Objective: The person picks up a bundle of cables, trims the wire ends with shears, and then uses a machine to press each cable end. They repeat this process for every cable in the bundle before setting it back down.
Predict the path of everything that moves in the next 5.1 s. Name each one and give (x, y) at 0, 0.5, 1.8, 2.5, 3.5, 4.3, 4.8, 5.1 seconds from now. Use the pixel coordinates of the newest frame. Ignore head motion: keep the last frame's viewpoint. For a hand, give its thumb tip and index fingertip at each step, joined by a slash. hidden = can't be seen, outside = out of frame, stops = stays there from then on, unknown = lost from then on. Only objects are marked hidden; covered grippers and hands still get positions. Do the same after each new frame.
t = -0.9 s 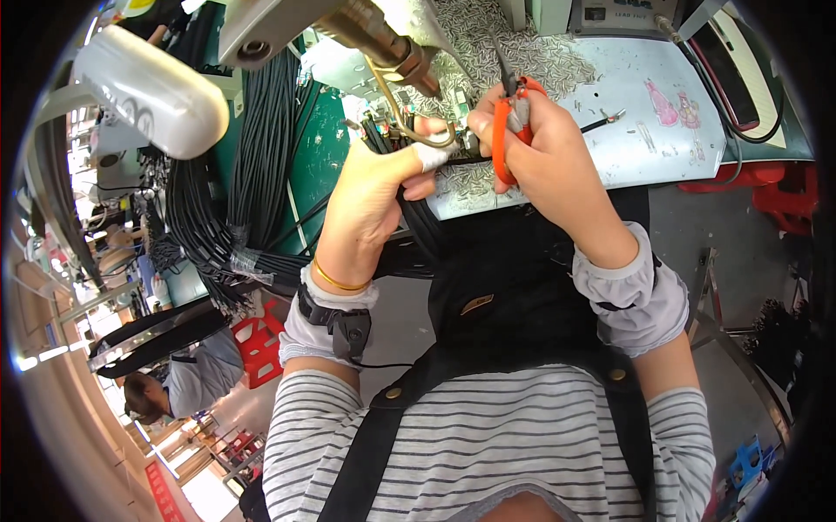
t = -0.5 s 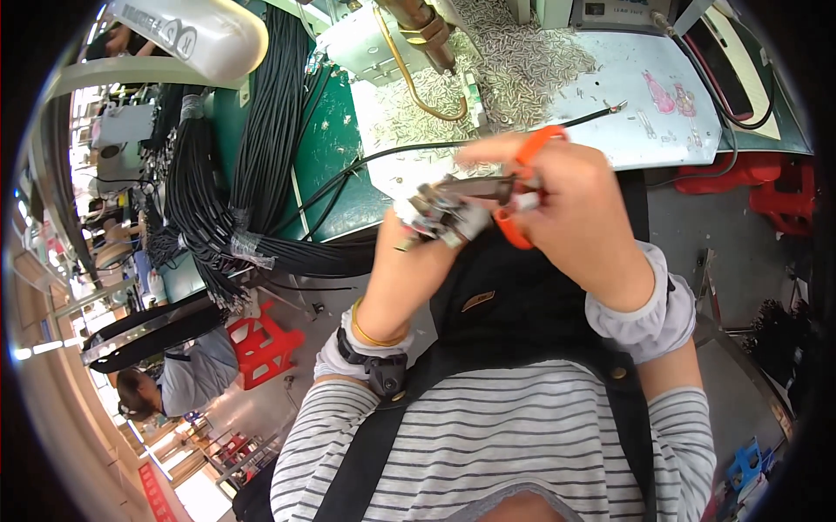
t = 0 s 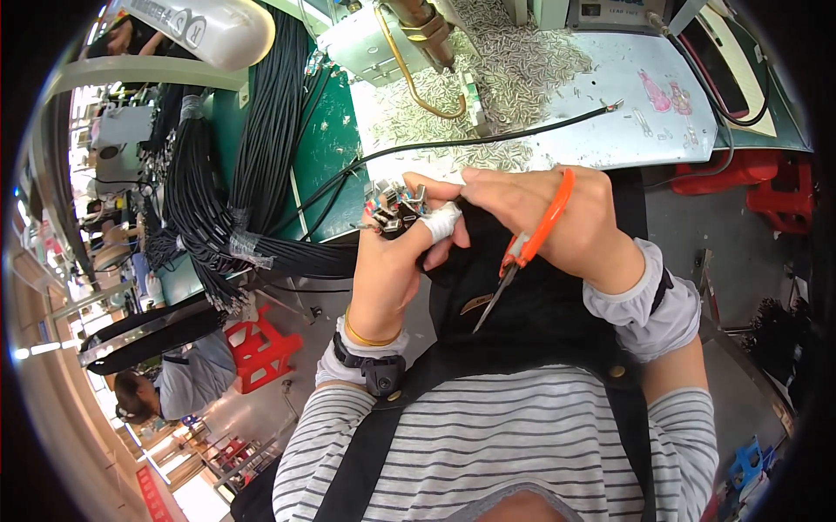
orange-handled shears: (525, 248) (505, 220) (505, 82) (516, 91) (523, 193) (542, 244) (563, 239) (566, 221)
bundle of black cables with metal connectors: (396, 213) (417, 210) (395, 105) (397, 114) (404, 211) (437, 203) (468, 212) (433, 201)
left hand: (452, 217)/(454, 189) (472, 200)/(461, 183) (443, 105)/(438, 102) (447, 118)/(443, 113) (448, 220)/(454, 196) (480, 210)/(485, 194) (504, 213)/(501, 200) (475, 196)/(475, 187)
right hand: (494, 199)/(486, 185) (490, 189)/(494, 177) (477, 88)/(492, 107) (483, 98)/(492, 107) (484, 189)/(485, 174) (511, 201)/(503, 194) (532, 200)/(524, 192) (524, 190)/(528, 175)

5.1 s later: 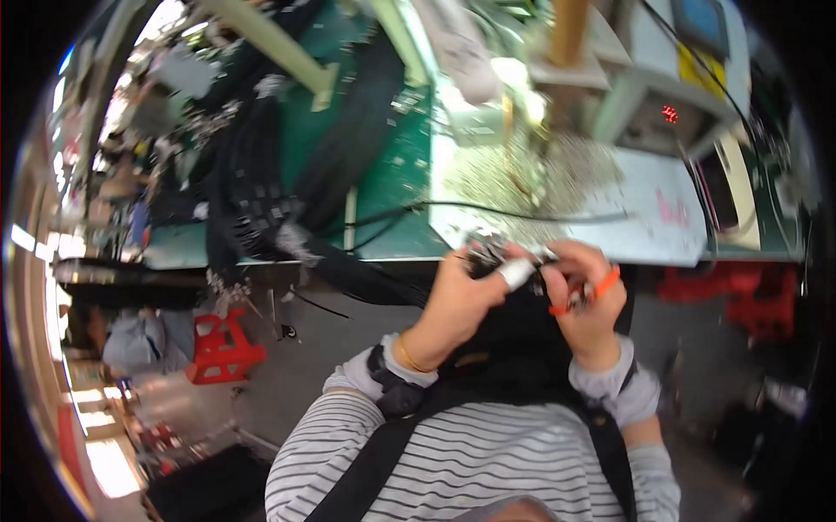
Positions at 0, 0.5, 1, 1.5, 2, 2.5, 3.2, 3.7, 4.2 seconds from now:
orange-handled shears: (584, 295) (540, 295) (563, 285) (560, 188) (558, 186) (577, 243) (563, 288) (545, 302) (551, 283)
bundle of black cables with metal connectors: (487, 257) (474, 263) (480, 209) (481, 168) (481, 171) (476, 240) (468, 261) (467, 260) (457, 250)
left hand: (522, 262)/(522, 255) (517, 269)/(515, 255) (520, 227)/(521, 220) (516, 183)/(508, 179) (519, 187)/(510, 181) (514, 249)/(520, 238) (508, 263)/(507, 240) (516, 270)/(516, 254) (509, 265)/(507, 252)
right hand: (557, 267)/(565, 255) (512, 302)/(545, 301) (536, 278)/(546, 294) (547, 189)/(540, 192) (546, 190)/(540, 192) (565, 221)/(571, 217) (536, 261)/(538, 245) (537, 263)/(538, 252) (529, 291)/(555, 287)

